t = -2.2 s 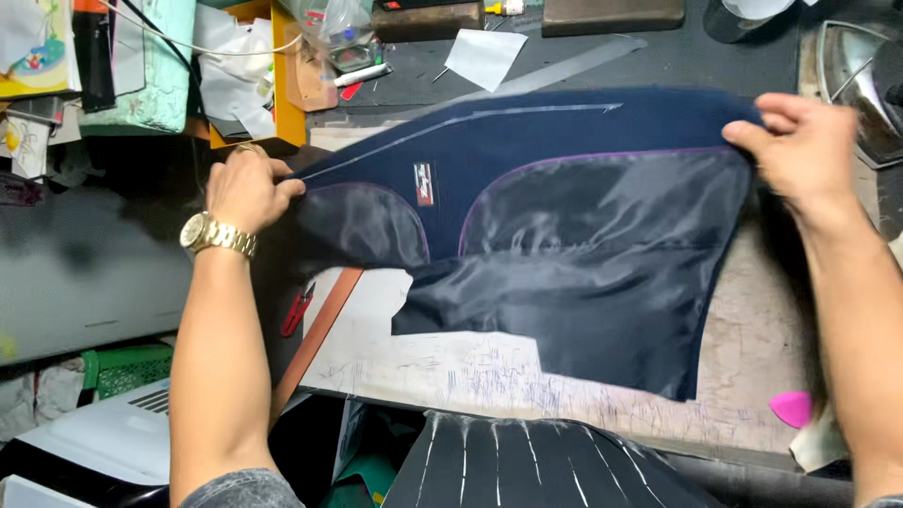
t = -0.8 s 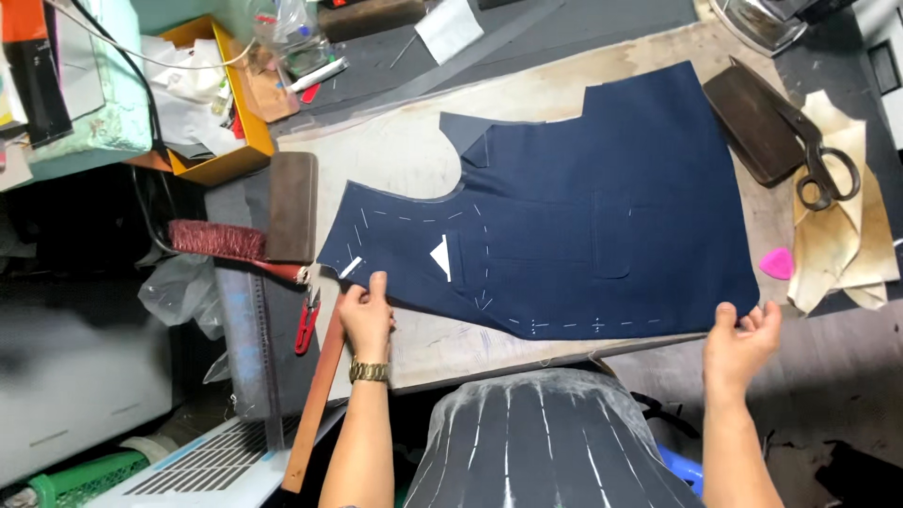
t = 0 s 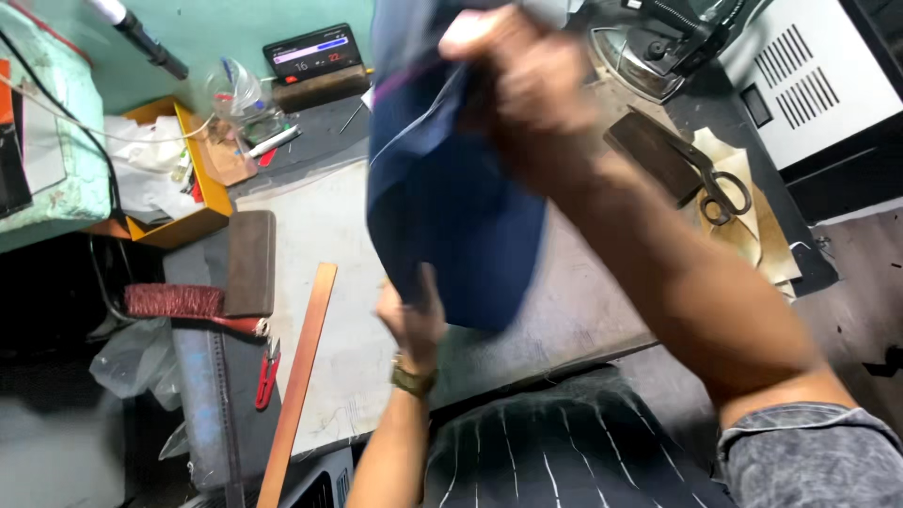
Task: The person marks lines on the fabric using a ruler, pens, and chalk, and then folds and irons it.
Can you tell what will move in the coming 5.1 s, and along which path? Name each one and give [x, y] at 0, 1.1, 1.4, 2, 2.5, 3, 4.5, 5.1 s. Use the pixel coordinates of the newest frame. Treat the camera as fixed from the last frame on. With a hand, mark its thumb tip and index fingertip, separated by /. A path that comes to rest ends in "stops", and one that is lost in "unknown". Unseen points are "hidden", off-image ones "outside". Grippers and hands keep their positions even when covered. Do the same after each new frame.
navy jacket panel with satin lining: [454, 183] [395, 244] [403, 248] [411, 224] [411, 224] [411, 224] [407, 228] [394, 240]
left hand: [422, 266]/[418, 261] [462, 323]/[486, 296] [494, 341]/[506, 316] [524, 237]/[530, 215] [545, 249]/[550, 243] [537, 258]/[541, 252] [560, 235]/[561, 245] [538, 257]/[514, 268]
right hand: [474, 47]/[449, 51] [578, 266]/[597, 264] [622, 274]/[624, 264] [632, 226]/[629, 213] [603, 236]/[603, 227] [600, 269]/[590, 263] [581, 257]/[596, 251] [568, 258]/[562, 251]

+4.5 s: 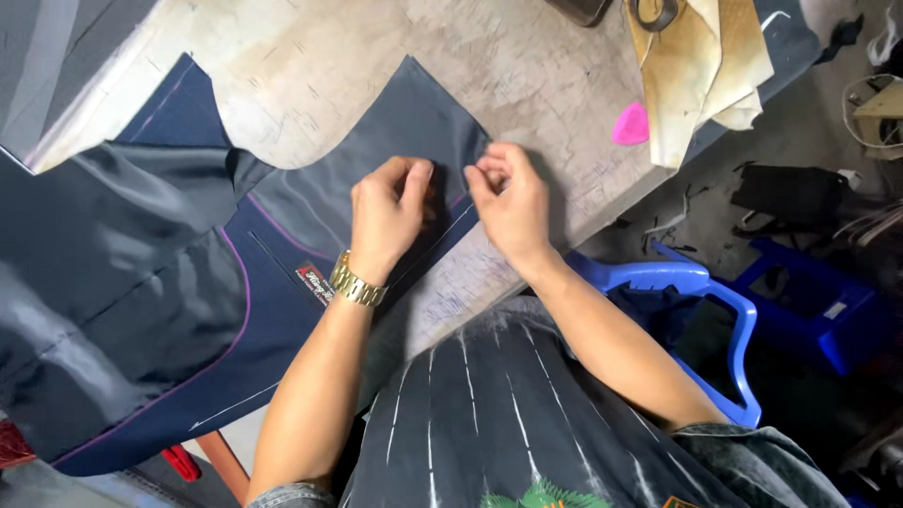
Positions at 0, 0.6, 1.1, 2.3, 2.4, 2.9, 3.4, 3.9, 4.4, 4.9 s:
navy jacket panel with satin lining: [190, 261] [190, 271] [211, 269] stops
steam iron with black handle: outside outside outside outside outside outside outside [512, 63] [528, 60] [528, 60]
thin metal rod: outside outside outside outside outside [128, 279] [343, 351] [386, 283] [393, 240] [389, 241]
left hand: [425, 166]/[432, 173] [408, 202]/[383, 231] [436, 219]/[419, 205] outside outside [228, 299]/[225, 304] [373, 300]/[387, 305] [412, 244]/[421, 237] [425, 220]/[424, 218] [420, 219]/[422, 217]
right hand: [469, 169]/[487, 153] [449, 189]/[438, 182] [453, 196]/[440, 190] [523, 49]/[515, 66] outside outside outside [484, 85]/[485, 44] [470, 270]/[445, 253] [456, 199]/[444, 193]

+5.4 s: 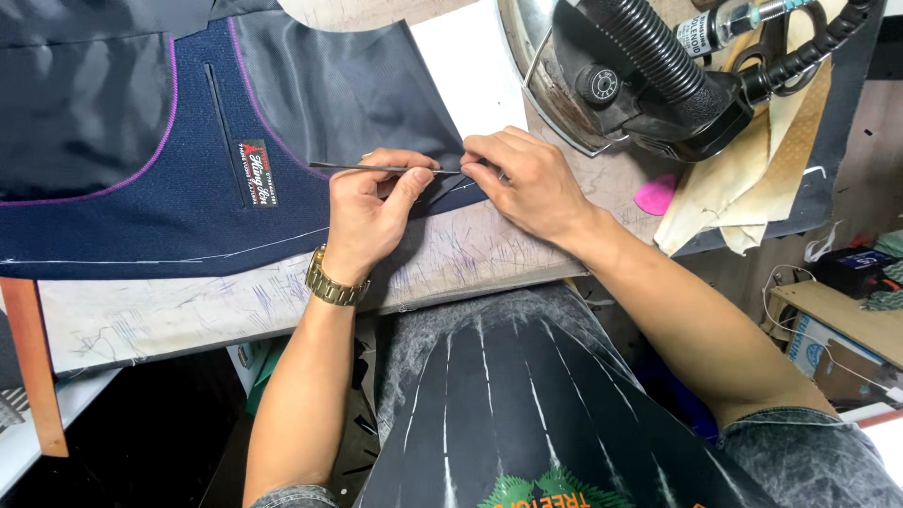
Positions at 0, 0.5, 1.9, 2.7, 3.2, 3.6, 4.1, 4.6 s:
steam iron with black handle: [621, 71] [621, 71] [562, 208] [584, 213] [582, 213] [562, 208] [553, 209] [626, 171]
thin metal rod: [384, 168] [385, 165] [383, 171] [384, 189] [391, 176] [387, 177] [382, 175] [330, 187]
left hand: [425, 165]/[429, 161] [425, 163]/[426, 171] [420, 170]/[425, 179] [420, 185]/[424, 192] [425, 170]/[429, 177] [423, 171]/[426, 176] [419, 170]/[422, 179] [389, 183]/[399, 196]
right hand: [467, 164]/[457, 148] [571, 195]/[584, 160] [534, 252]/[565, 202] [568, 249]/[597, 194] [561, 249]/[591, 197] [530, 251]/[567, 201] [522, 257]/[557, 206] [606, 168]/[619, 125]

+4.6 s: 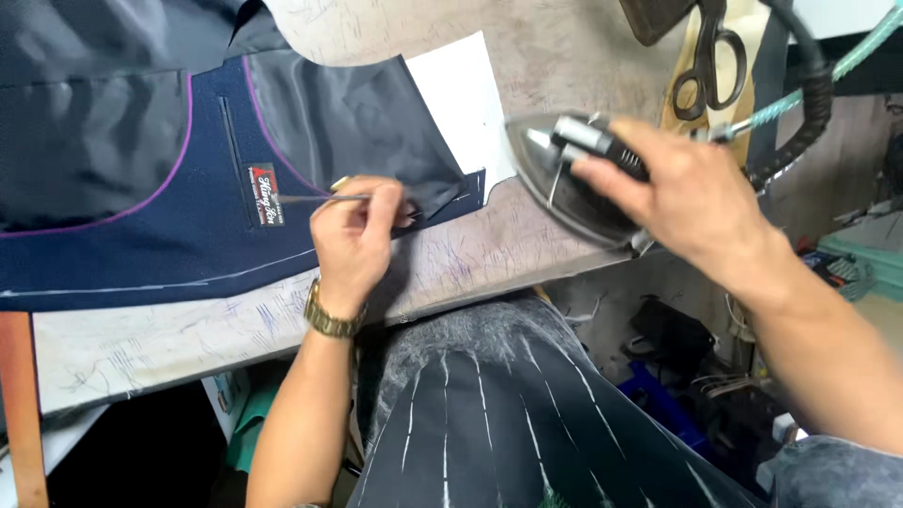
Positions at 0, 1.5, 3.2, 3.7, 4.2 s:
steam iron with black handle: [600, 172] [532, 216] [574, 19] [565, 21] [556, 23]
thin metal rod: [339, 199] [445, 254] hidden hidden hidden
left hand: [394, 192]/[403, 204] [435, 258]/[427, 261] [517, 223]/[504, 235] [568, 225]/[545, 241] [601, 256]/[583, 259]
right hand: [585, 167]/[591, 132] [515, 258]/[540, 208] outside unknown

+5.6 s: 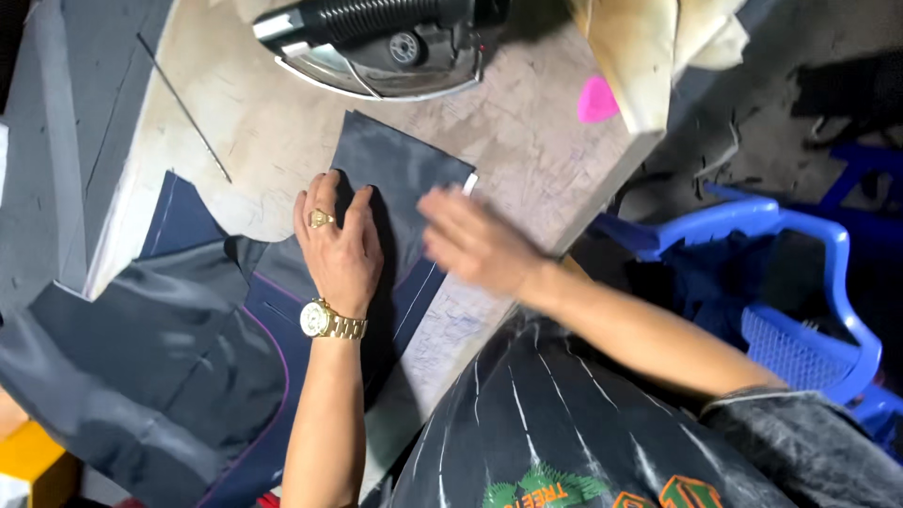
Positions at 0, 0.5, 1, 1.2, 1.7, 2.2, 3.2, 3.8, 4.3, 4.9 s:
navy jacket panel with satin lining: [226, 339] [226, 339] [226, 339] [226, 339] [207, 343] [216, 352] stops
steam iron with black handle: [388, 40] [388, 40] [388, 40] [388, 40] [388, 40] [388, 40] [388, 40] [388, 40] [388, 40] [436, 76]
thin metal rod: [185, 109] [185, 109] [185, 109] [185, 109] [185, 109] [242, 192] [356, 356] [362, 287] [362, 285] [364, 294]
left hand: [362, 208]/[368, 190] [372, 169]/[394, 145] [350, 197]/[360, 178] [368, 184]/[378, 171] [398, 221]/[417, 208] [181, 136]/[177, 136] [393, 316]/[399, 326] [376, 267]/[375, 265] [375, 265]/[378, 266] [375, 276]/[387, 277]
right hand: [426, 242]/[428, 231] [463, 269]/[453, 266] [483, 224]/[478, 218] [488, 205]/[486, 196] [391, 291]/[397, 292] [426, 320]/[420, 313] [448, 245]/[442, 242] [447, 249]/[443, 245] [443, 97]/[440, 39] [404, 44]/[458, 34]

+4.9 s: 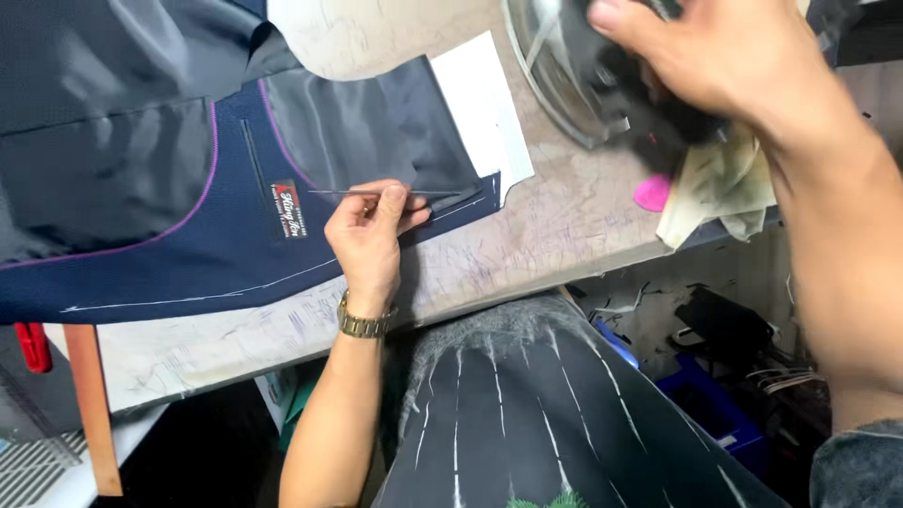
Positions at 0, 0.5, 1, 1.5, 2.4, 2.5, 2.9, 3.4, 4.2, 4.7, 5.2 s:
steam iron with black handle: [621, 63] [597, 225] [590, 229] [585, 250] [585, 250] [585, 250] [572, 233] [540, 232] [541, 232] [538, 224] [529, 226]
thin metal rod: [384, 192] [403, 161] [417, 144] [431, 129] [424, 126] [423, 128] [414, 123] [402, 121] [403, 132] [404, 138] [395, 147]
left hand: [395, 185]/[399, 196] [419, 166]/[418, 167] [417, 152]/[422, 154] [425, 132]/[430, 133] [431, 138]/[435, 141] [429, 138]/[434, 141] [429, 139]/[435, 149] [425, 139]/[432, 150] [417, 145]/[423, 156] [413, 149]/[418, 158] [403, 161]/[407, 169]
right hand: [621, 13]/[670, 47] [593, 238]/[620, 190] [584, 236]/[631, 200] [410, 237]/[423, 213] [406, 241]/[415, 212] [450, 233]/[467, 207] [570, 240]/[587, 231] [506, 257]/[570, 258] [510, 260]/[566, 249] [497, 260]/[560, 242] [488, 261]/[558, 254]

